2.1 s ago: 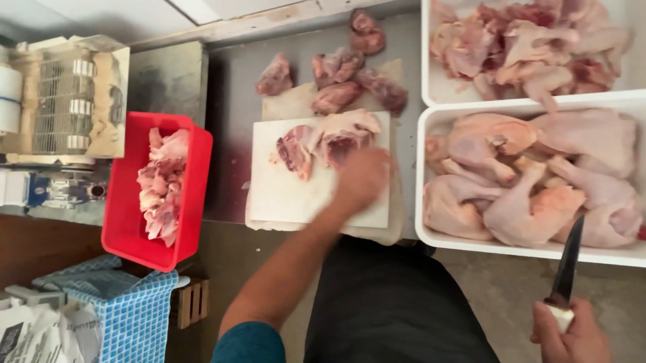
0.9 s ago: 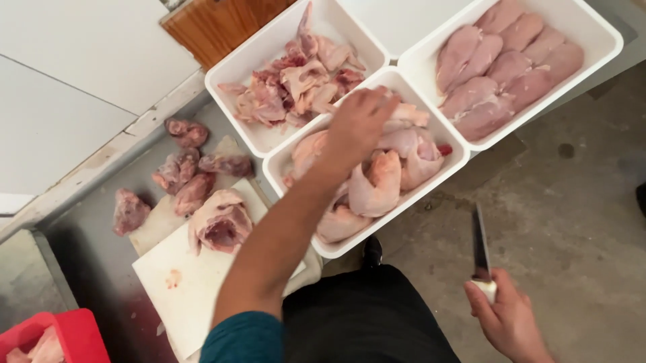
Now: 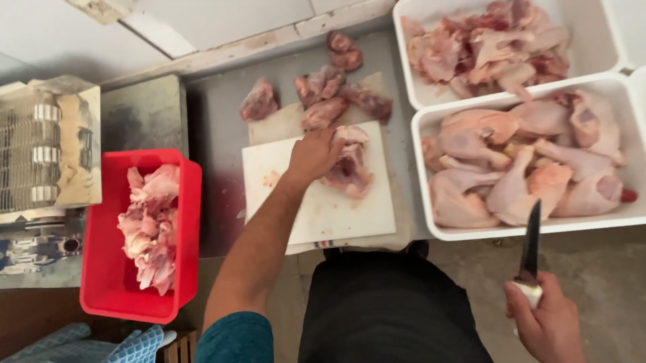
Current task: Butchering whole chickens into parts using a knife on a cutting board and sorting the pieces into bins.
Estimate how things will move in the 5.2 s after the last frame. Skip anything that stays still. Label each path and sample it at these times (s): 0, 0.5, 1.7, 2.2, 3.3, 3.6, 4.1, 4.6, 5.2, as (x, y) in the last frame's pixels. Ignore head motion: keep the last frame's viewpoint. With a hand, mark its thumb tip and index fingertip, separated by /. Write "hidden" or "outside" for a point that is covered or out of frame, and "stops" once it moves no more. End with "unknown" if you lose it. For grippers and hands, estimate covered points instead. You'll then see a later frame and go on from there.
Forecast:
white-handled knife: (529, 270) (412, 251) hidden (341, 206) (375, 213) (381, 223) (367, 232) (350, 204) (331, 208)
chicken carcass with breast: (345, 161) (319, 179) (269, 194) (277, 186) (281, 180) (270, 183) (274, 198) stops
left hand: (341, 140)/(334, 132) (318, 205)/(330, 166) (291, 212)/(296, 211) (293, 204)/(293, 205) (293, 202)/(291, 198) (296, 182)/(287, 149) (278, 195)/(266, 179) (297, 214)/(274, 204) (294, 212)/(272, 213)
right hand: (511, 289)/(521, 287) (404, 272)/(419, 262) (376, 221)/(377, 214) (364, 211)/(364, 212) (397, 221)/(401, 227) (388, 240)/(401, 234) (364, 250)/(377, 238) (357, 217)/(366, 213) (333, 222)/(345, 215)

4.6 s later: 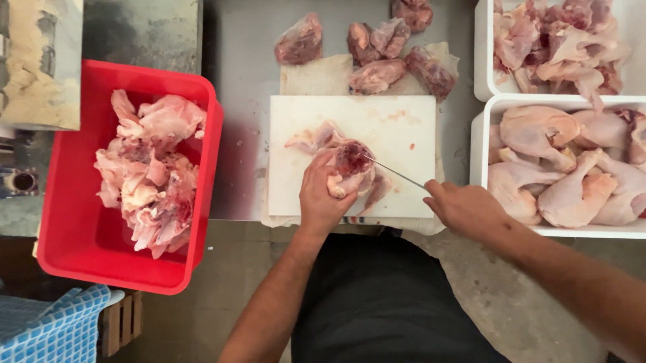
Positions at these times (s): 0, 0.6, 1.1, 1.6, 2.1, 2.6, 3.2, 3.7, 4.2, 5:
white-handled knife: (418, 186) (386, 186) (391, 196) (394, 188) (388, 191) (406, 209) (490, 242) (396, 176) (383, 178) (384, 190)
chicken carcass with breast: (349, 167) (344, 169) (342, 161) (344, 159) (343, 156) (347, 154) (340, 152) (370, 174) (367, 172) (369, 165)
left hand: (358, 189)/(336, 174) (348, 185)/(324, 183) (356, 177)/(331, 181) (354, 171)/(330, 175) (351, 168)/(329, 172) (350, 170)/(324, 168) (386, 165)/(381, 170) (369, 141)/(354, 155) (362, 135)/(351, 151) (360, 136)/(350, 150)
right hand: (428, 201)/(435, 198) (389, 202)/(400, 196) (386, 207)/(400, 206) (409, 198)/(417, 202) (396, 204)/(405, 203) (424, 222)/(425, 223) (491, 268)/(507, 266) (391, 178)/(387, 181) (376, 173)/(370, 176) (371, 190)/(370, 193)

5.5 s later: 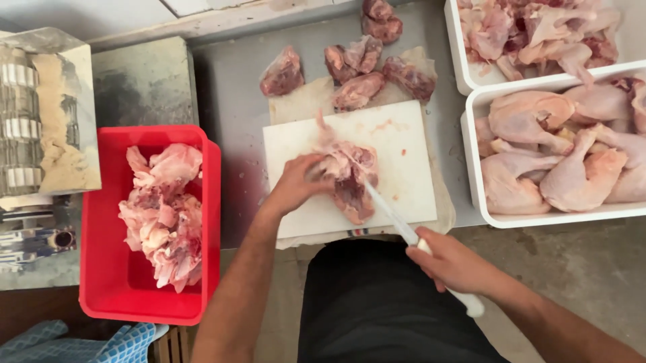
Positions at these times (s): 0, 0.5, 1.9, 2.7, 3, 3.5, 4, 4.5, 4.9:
white-handled knife: (412, 236) (422, 210) (393, 175) (388, 171) (402, 174) (411, 159) (426, 215) (385, 205) (358, 190)
chicken carcass with breast: (350, 178) (349, 163) (346, 187) (351, 196) (357, 198) (361, 182) (370, 180) (363, 173) (355, 175)
left hand: (333, 183)/(322, 158) (324, 173)/(321, 176) (330, 204)/(319, 184) (331, 190)/(328, 193) (336, 189)/(338, 191) (337, 167)/(338, 177) (363, 135)/(343, 140) (306, 145)/(312, 131) (308, 157)/(305, 149)
right hand: (406, 248)/(412, 255) (417, 226)/(429, 220) (371, 175)/(382, 173) (369, 200)/(396, 183) (379, 197)/(405, 180) (395, 184)/(414, 164) (431, 227)/(425, 209) (388, 222)/(373, 187) (364, 207)/(352, 175)

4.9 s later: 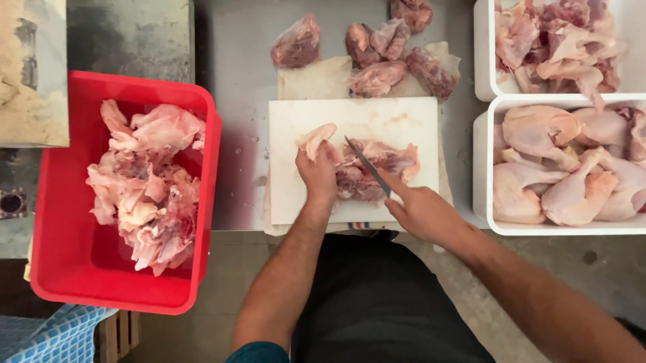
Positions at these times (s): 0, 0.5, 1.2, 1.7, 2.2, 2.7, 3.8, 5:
white-handled knife: (385, 188) (393, 197) (382, 187) (399, 197) (412, 206) (386, 227) (353, 221) (357, 191)
chicken carcass with breast: (373, 169) (376, 171) (371, 167) (372, 170) (379, 163) (384, 166) (374, 168) (404, 138)
left hand: (327, 144)/(324, 135) (328, 150)/(331, 140) (314, 155)/(322, 142) (322, 137)/(317, 124) (347, 181)/(348, 153) (346, 187)/(344, 161) (336, 200)/(332, 180) (324, 186)/(325, 167)
right hand: (390, 206)/(378, 171) (395, 206)/(381, 178) (386, 199)/(372, 174) (412, 220)/(394, 187) (427, 234)/(414, 207) (388, 246)/(386, 214) (352, 240)/(357, 209) (363, 221)/(361, 190)

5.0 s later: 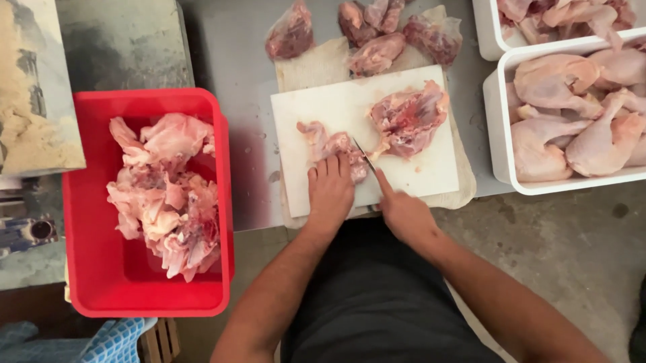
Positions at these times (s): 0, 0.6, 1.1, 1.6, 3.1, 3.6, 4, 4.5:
white-handled knife: (376, 173) (419, 160) (369, 171) (364, 169) (386, 187) (451, 213) (522, 221) (582, 203)
chicken wings and back piece: (337, 153) (332, 154) (334, 150) (337, 151) (337, 156) (336, 156) (350, 165) outside
left hand: (343, 172)/(341, 153) (326, 200)/(322, 165) (334, 180)/(323, 171) (333, 176)/(327, 169) (329, 184)/(319, 171) (341, 180)/(334, 165) (370, 148)/(360, 142) outside
right hand: (387, 202)/(380, 172) (421, 180)/(417, 155) (377, 183)/(388, 173) (370, 180)/(382, 168) (394, 198)/(398, 182) (446, 230)/(461, 222) (511, 234)/(521, 233) (570, 219)/(571, 218)

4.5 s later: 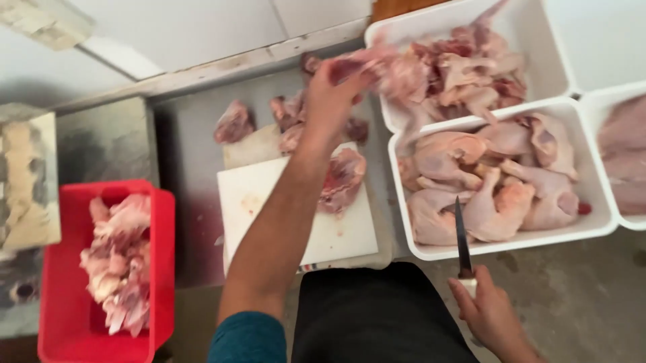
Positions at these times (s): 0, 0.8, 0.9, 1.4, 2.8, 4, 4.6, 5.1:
white-handled knife: (465, 267) (360, 188) (339, 186) (324, 186) (304, 218) (321, 260) (301, 231) (310, 236)
chicken carcass with breast: (342, 179) (331, 196) (309, 198) (287, 204) (272, 206) (291, 203) (300, 205) (298, 209)
chicken wings and back piece: (389, 71) (403, 82) stops
left hand: (360, 80)/(351, 66) (311, 189)/(308, 199) (297, 198)/(289, 206) (281, 232)/(276, 214) (298, 190)/(291, 204) (253, 181)/(261, 186) (277, 211)/(276, 204) (263, 208)/(262, 202)
right hand: (451, 283)/(460, 282) (338, 199)/(344, 189) (321, 198)/(327, 189) (310, 195)/(316, 196) (297, 229)/(302, 200) (317, 265)/(312, 238) (298, 238)/(293, 213) (308, 242)/(303, 216)

